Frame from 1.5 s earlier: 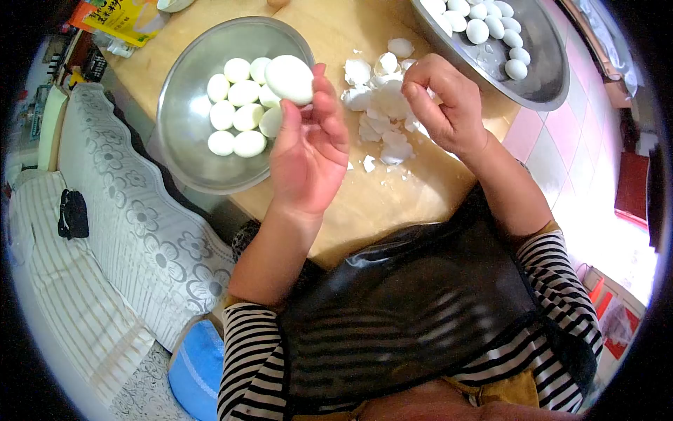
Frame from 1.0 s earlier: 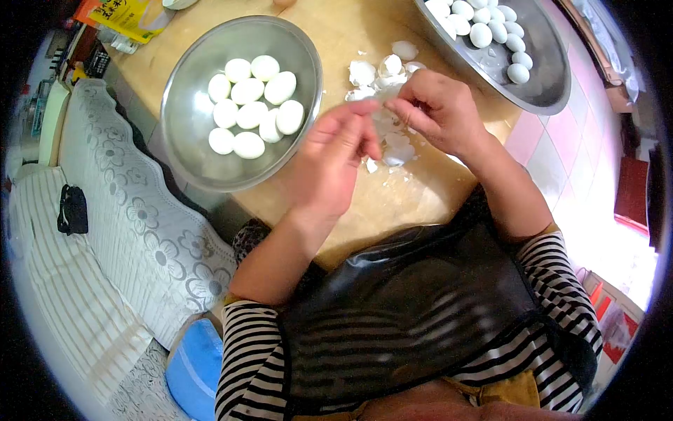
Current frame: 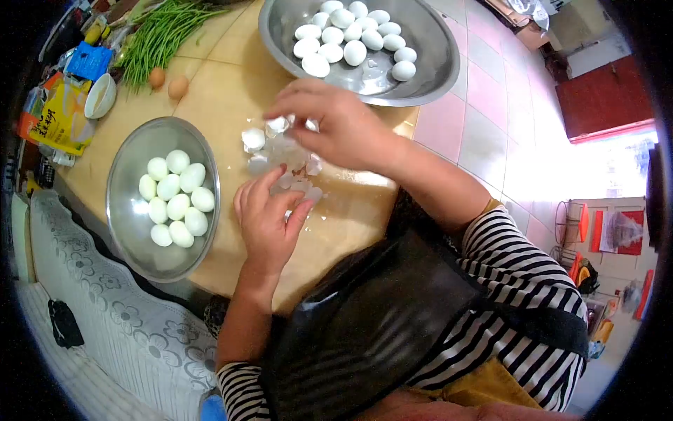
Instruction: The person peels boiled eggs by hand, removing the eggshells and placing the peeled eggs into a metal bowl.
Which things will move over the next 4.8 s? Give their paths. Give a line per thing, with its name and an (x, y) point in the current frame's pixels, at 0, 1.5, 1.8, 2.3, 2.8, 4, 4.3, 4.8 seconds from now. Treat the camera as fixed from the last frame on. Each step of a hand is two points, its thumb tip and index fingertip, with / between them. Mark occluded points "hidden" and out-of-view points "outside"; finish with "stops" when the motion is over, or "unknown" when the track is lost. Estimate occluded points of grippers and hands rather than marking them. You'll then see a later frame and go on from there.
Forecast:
white egg with cracked shell: (316, 65) (301, 294) (310, 316) (364, 325) (361, 303) (310, 255) (269, 199) (225, 184)
left hand: (305, 202)/(296, 196) (326, 299)/(278, 259) (295, 327)/(281, 274) (318, 321)/(330, 273) (318, 298)/(333, 258) (288, 256)/(306, 220) (260, 202)/(272, 165) (222, 191)/(222, 142)
right hand: (288, 132)/(276, 121) (315, 276)/(303, 252) (345, 305)/(316, 282) (382, 317)/(371, 302) (380, 296)/(365, 280) (327, 268)/(299, 231) (287, 213)/(264, 174) (238, 194)/(213, 165)

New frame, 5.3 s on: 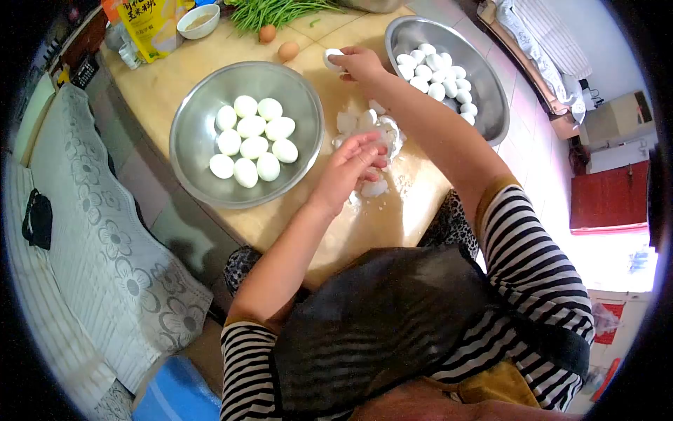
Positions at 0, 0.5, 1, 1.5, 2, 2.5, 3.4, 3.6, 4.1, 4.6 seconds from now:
white egg with cracked shell: (334, 59) (319, 55) stops
white boiled egg with yellow patch: hidden hidden hidden (445, 81) (419, 174) (434, 168) (440, 182) (411, 189) (411, 202) (416, 181)
left hand: (372, 149)/(377, 138) (369, 149)/(375, 139) (376, 156)/(379, 146) (367, 159)/(373, 148) (368, 168)/(373, 154) (328, 210)/(327, 192) (329, 210)/(328, 199) (328, 208)/(327, 199) (330, 209)/(329, 199) (380, 215)/(371, 173)
right hand: (328, 58)/(337, 56) (328, 36)/(341, 26) (421, 81)/(439, 88) (439, 83)/(443, 81) (420, 185)/(420, 159) (428, 178)/(436, 151) (427, 193)/(445, 163) (406, 203)/(407, 176) (412, 214)/(411, 189) (410, 196)/(415, 169)

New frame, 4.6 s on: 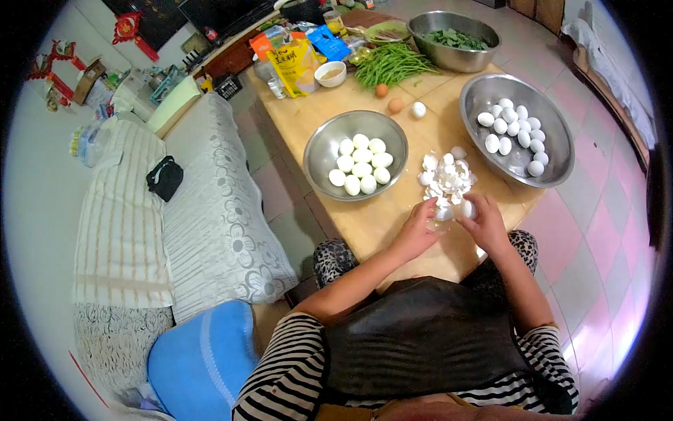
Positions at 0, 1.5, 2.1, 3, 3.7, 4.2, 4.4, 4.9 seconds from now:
white boiled egg with yellow patch: (468, 208) (430, 175) stops
left hand: (438, 233)/(435, 198) (439, 185)/(430, 162) (434, 185)/(428, 165) (425, 175)/(428, 164) (438, 186)/(431, 171) (435, 185)/(430, 169) (429, 177)/(428, 166) (425, 174)/(426, 166)
right hand: (462, 220)/(469, 198) (436, 177)/(434, 167) (439, 169)/(440, 165) (449, 169)/(452, 167) (437, 180)/(435, 167) (441, 176)/(436, 167) (449, 167)/(441, 163) (452, 166)/(453, 165)

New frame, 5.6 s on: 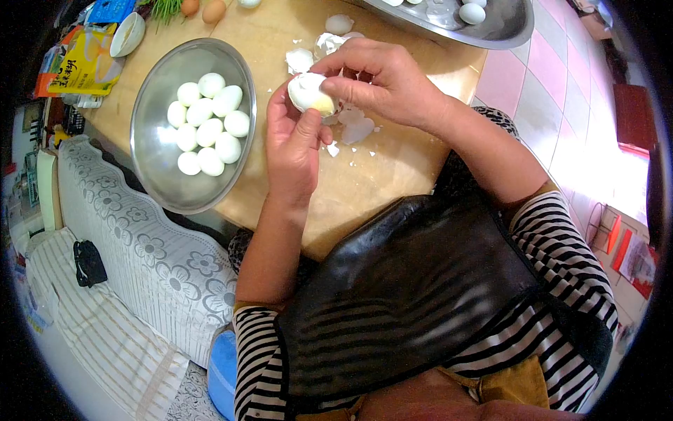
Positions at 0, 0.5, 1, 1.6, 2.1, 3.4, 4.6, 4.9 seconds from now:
white boiled egg with yellow patch: (312, 94) (317, 97) (313, 92) (313, 92) (317, 105) (298, 135) (220, 77) (220, 77)
large hollow white eggshell: hidden hidden hidden hidden hidden (348, 52) (421, 77) (421, 77)
left hand: (311, 106)/(298, 80) (317, 108)/(304, 80) (288, 107)/(310, 86) (291, 105)/(289, 75) (345, 118)/(309, 76) (254, 110)/(291, 76) (182, 147)/(219, 100) (330, 125)/(331, 114)
right hand: (328, 88)/(319, 72) (330, 84)/(325, 71) (332, 66)/(324, 58) (323, 90)/(311, 63) (331, 112)/(309, 84) (351, 46)/(346, 29) (335, 81)/(320, 69) (331, 100)/(294, 85)

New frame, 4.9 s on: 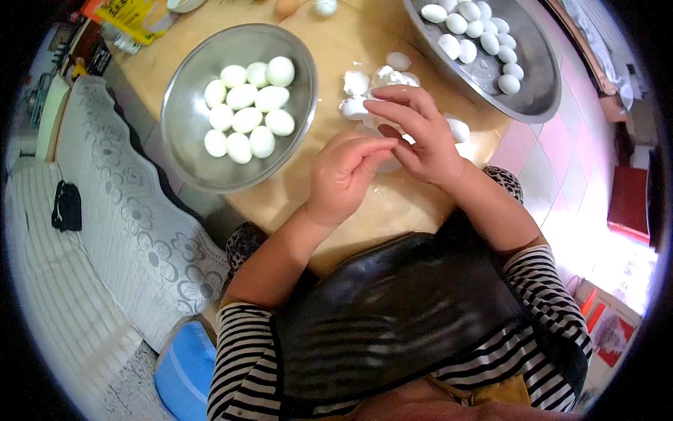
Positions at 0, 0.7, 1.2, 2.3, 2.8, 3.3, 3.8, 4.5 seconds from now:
white unpeeled egg: (467, 51) (467, 51) (467, 51) (467, 51) (467, 51) (467, 51) (461, 47) (498, 153)
left hand: (384, 151)/(388, 142) (325, 152)/(405, 121) (228, 104)/(226, 101) (228, 94)/(229, 92) (374, 135)/(384, 117) (260, 262)/(256, 246) (257, 257)/(251, 243) (338, 267)/(338, 260)
right hand: (389, 130)/(369, 106) (370, 166)/(355, 115) (472, 122)/(461, 102) (472, 119)/(461, 105) (461, 124)/(459, 109) (531, 88)/(530, 66) (454, 58)/(460, 44) (503, 162)/(498, 129)

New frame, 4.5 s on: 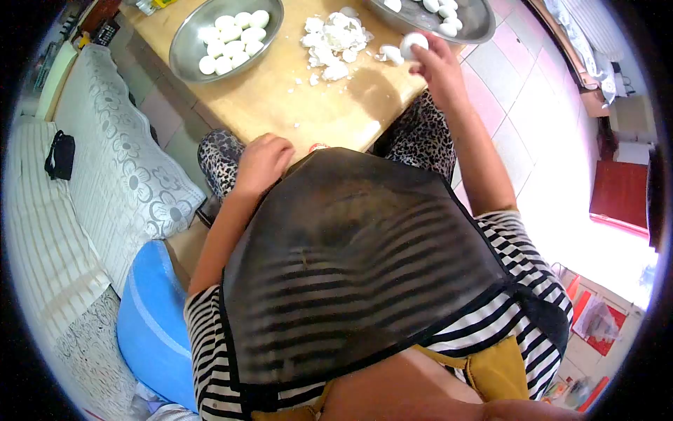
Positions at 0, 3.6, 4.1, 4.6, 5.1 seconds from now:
white unpeeled egg: (413, 46) hidden (364, 91) (362, 82) (369, 82)

